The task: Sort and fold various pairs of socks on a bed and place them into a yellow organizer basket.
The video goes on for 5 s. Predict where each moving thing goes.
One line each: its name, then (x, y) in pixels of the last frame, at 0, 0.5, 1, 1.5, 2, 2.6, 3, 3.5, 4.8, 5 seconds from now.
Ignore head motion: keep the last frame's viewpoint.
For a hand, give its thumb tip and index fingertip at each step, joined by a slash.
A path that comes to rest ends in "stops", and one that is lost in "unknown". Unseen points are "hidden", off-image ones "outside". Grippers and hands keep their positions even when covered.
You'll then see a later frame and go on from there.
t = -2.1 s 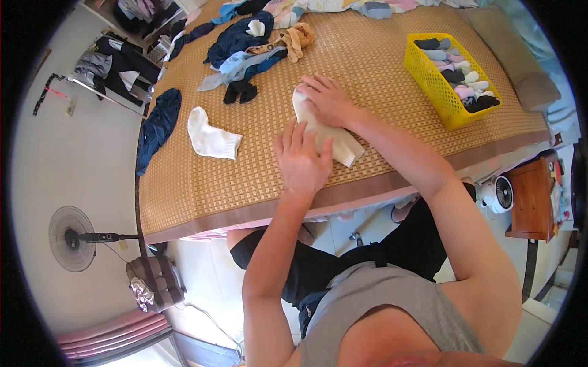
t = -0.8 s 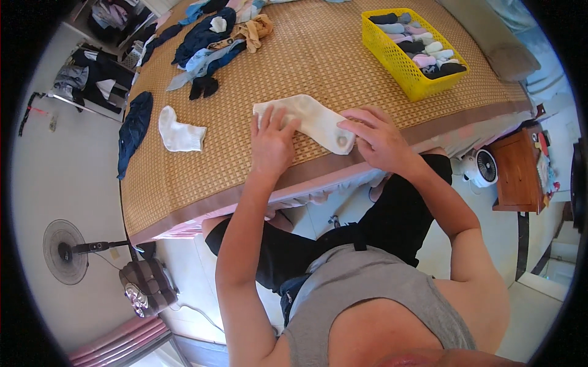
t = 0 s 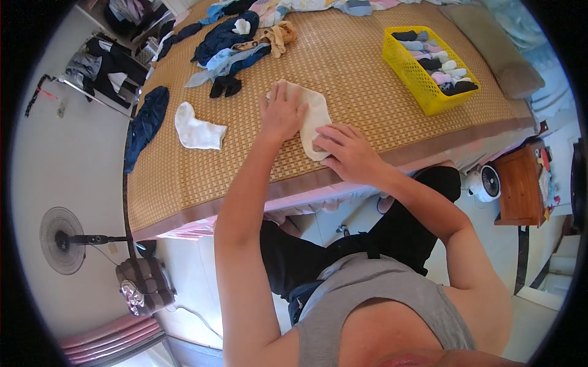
cream sock: (311, 112) (311, 109) (311, 110) (309, 111) (311, 111) (310, 110) (308, 108) (307, 106) (305, 102) (304, 101)
left hand: (303, 105)/(297, 87) (319, 164)/(320, 147) (318, 148)/(310, 148) (316, 151)/(314, 144) (319, 148)/(312, 144) (317, 146)/(316, 138) (317, 143)/(313, 136) (312, 134)/(307, 131) (314, 129)/(310, 123) (310, 126)/(305, 120)
right hand: (328, 162)/(318, 145) (339, 157)/(328, 146) (332, 145)/(337, 142) (335, 144)/(333, 139) (331, 144)/(334, 139) (332, 135)/(334, 130) (332, 141)/(331, 136) (326, 129)/(329, 126) (325, 122)/(325, 117) (325, 125)/(322, 115)

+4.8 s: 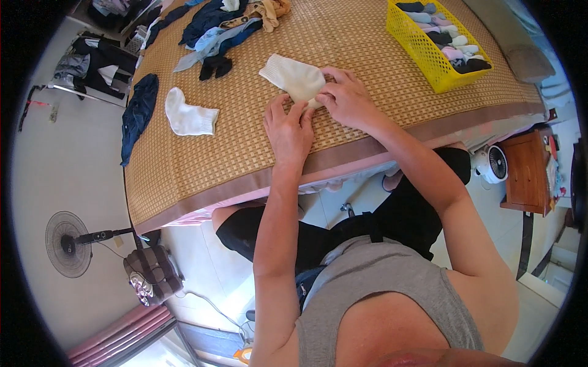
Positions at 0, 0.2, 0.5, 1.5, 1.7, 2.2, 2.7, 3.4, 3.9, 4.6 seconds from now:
left hand: (309, 109)/(304, 103) (305, 106)/(300, 99) (307, 105)/(298, 97) (306, 104)/(300, 96) (306, 99)/(298, 95) (302, 94)/(295, 91) (304, 95)/(298, 88) (302, 87)/(291, 88) (298, 83)/(290, 83) (299, 82)/(288, 82)
right hand: (321, 100)/(321, 94) (321, 103)/(317, 93) (321, 95)/(319, 89) (319, 96)/(317, 85) (325, 97)/(320, 88) (315, 88)/(321, 83) (318, 93)/(316, 81) (309, 78)/(313, 73) (317, 86)/(311, 75) (309, 79)/(307, 68)

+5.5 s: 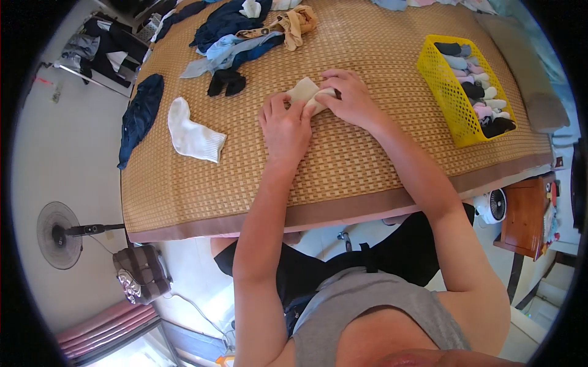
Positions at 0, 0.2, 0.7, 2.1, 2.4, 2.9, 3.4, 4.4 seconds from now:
cream sock: (310, 96) (308, 96) (305, 94) (305, 105) (318, 151) (310, 144) (308, 137) (296, 135)
left hand: (310, 108)/(303, 102) (304, 103)/(297, 102) (308, 105)/(296, 95) (299, 116)/(294, 100) (315, 163)/(311, 144) (314, 152)/(309, 135) (309, 147)/(304, 129) (296, 142)/(289, 125)
right hand: (320, 98)/(321, 91) (317, 105)/(318, 94) (316, 96)/(316, 86) (308, 113)/(306, 98) (322, 158)/(319, 143) (319, 149)/(315, 137) (321, 133)/(312, 126) (312, 135)/(302, 127)

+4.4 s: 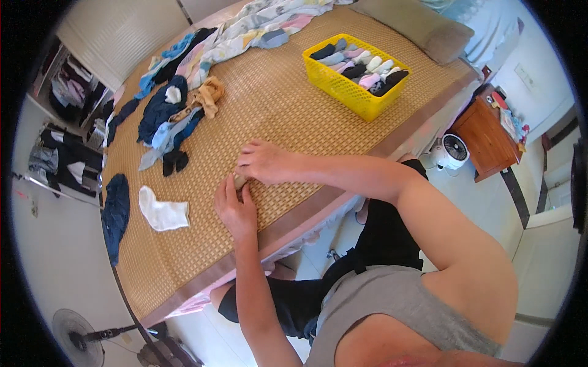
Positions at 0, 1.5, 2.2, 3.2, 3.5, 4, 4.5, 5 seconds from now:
cream sock: (240, 181) (325, 36) (337, 43) (338, 48) (333, 48) (331, 52) (332, 48) (340, 43)
left hand: (243, 187)/(231, 175) (225, 188)/(222, 182) (224, 192)/(221, 190) (242, 137)/(240, 127) (320, 48)/(316, 42) (307, 58)/(312, 52) (311, 58)/(318, 54) (272, 110)/(273, 98)
right hand: (252, 176)/(242, 173) (338, 35)/(322, 30) (343, 44)/(333, 39) (346, 56)/(334, 45) (341, 56)/(330, 45) (337, 60)/(326, 50) (332, 48)/(333, 39) (349, 34)/(351, 25)

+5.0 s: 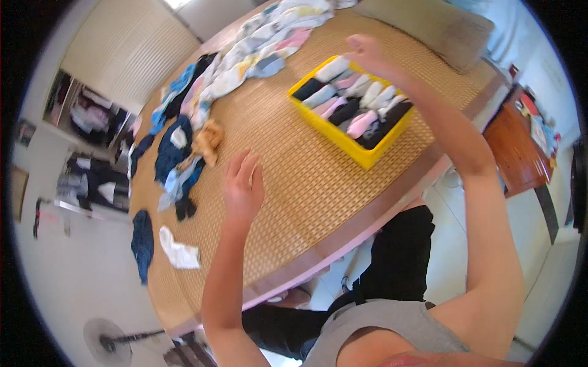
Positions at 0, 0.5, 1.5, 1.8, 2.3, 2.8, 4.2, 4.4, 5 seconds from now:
white ribbed sock: (177, 252) (178, 252) (249, 234) (248, 233) (243, 231) (248, 245) (236, 242) (239, 239) (238, 236)
left hand: (262, 164)/(260, 152) (207, 258)/(195, 255) (275, 253)/(262, 235) (279, 250)/(260, 232) (265, 241)/(257, 233) (259, 246)/(255, 236) (264, 260)/(262, 251) (267, 259)/(264, 253) (262, 249)/(258, 253)
right hand: (344, 54)/(347, 40) (309, 214)/(308, 209) (308, 240)/(290, 231) (303, 235)/(294, 232) (265, 215)/(265, 214) (282, 265)/(255, 223) (282, 239)/(271, 237) (284, 243)/(278, 238) (273, 235)/(278, 230)

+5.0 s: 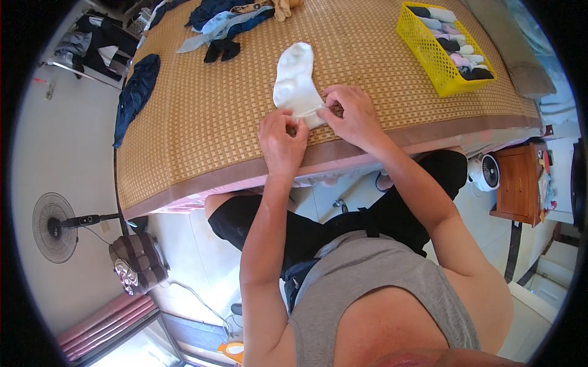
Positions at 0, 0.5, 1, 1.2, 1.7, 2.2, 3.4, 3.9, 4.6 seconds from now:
white ribbed sock: (296, 89) (297, 87) (294, 84) (292, 84) (294, 82) (292, 78) (294, 74) stops
left hand: (301, 122)/(295, 125) (306, 129)/(302, 118) (298, 112)/(289, 112) (294, 113)/(286, 107) (296, 113)/(290, 108) (291, 104)/(284, 104) (287, 92)/(284, 90) (281, 90)/(275, 88) (283, 82)/(275, 84)
right hand: (324, 111)/(330, 108) (323, 123)/(322, 115) (315, 105)/(320, 98) (312, 106)/(317, 101) (313, 112)/(315, 104) (307, 101)/(311, 97) (306, 93)/(308, 87) (301, 88)/(304, 84) (303, 88)/(305, 82)

